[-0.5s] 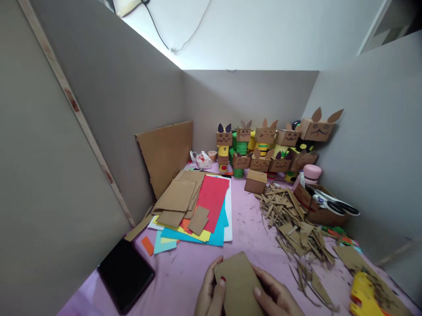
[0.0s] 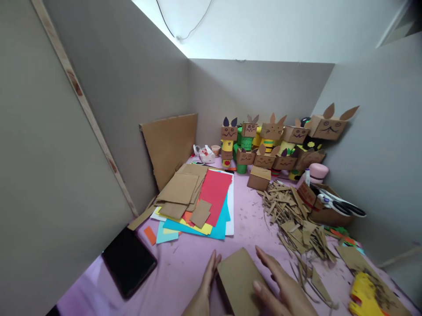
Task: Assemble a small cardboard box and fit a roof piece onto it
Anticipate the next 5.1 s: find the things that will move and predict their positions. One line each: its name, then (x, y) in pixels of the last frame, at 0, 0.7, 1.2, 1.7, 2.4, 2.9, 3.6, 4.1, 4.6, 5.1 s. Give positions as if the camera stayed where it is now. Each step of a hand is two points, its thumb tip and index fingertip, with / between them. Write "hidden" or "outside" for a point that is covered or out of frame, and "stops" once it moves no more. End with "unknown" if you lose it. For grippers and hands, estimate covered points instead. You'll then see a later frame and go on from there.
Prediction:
small cardboard box with a flat roof piece: (241, 284) (242, 296) (243, 299) (246, 298) (255, 302) (261, 307) (254, 218) (252, 218) (255, 219) (255, 222)
yellow hot glue gun: (366, 298) (366, 298) (366, 298) (366, 298) (366, 298) (366, 298) (366, 298) (375, 293) (389, 313) outside
left hand: outside/(215, 253) outside/(232, 257) outside/(233, 259) outside/(238, 259) outside/(236, 258) outside/(238, 254) (257, 229)/(241, 203) (256, 227)/(240, 201) (258, 230)/(242, 203) (254, 232)/(243, 205)
right hand: (254, 285)/(254, 250) (250, 312)/(234, 263) outside/(235, 262) outside/(239, 256) outside outside/(263, 286) (306, 283)/(298, 262) outside/(380, 295) outside (289, 262)/(288, 237)

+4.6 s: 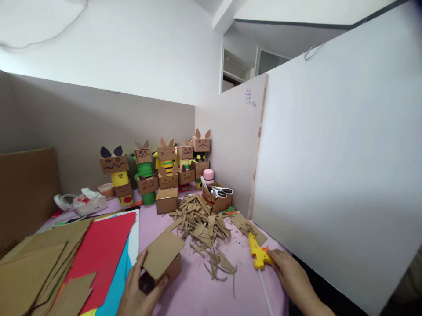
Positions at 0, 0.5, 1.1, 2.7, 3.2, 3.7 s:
small cardboard box with a flat roof piece: (162, 259) (163, 262) (165, 265) hidden outside outside
left hand: (165, 270)/(145, 249) (163, 276)/(145, 251) (162, 285)/(147, 260) unknown
right hand: (273, 259)/(264, 257) (196, 279)/(193, 253) (162, 286)/(170, 249) (203, 310)/(204, 262) outside outside

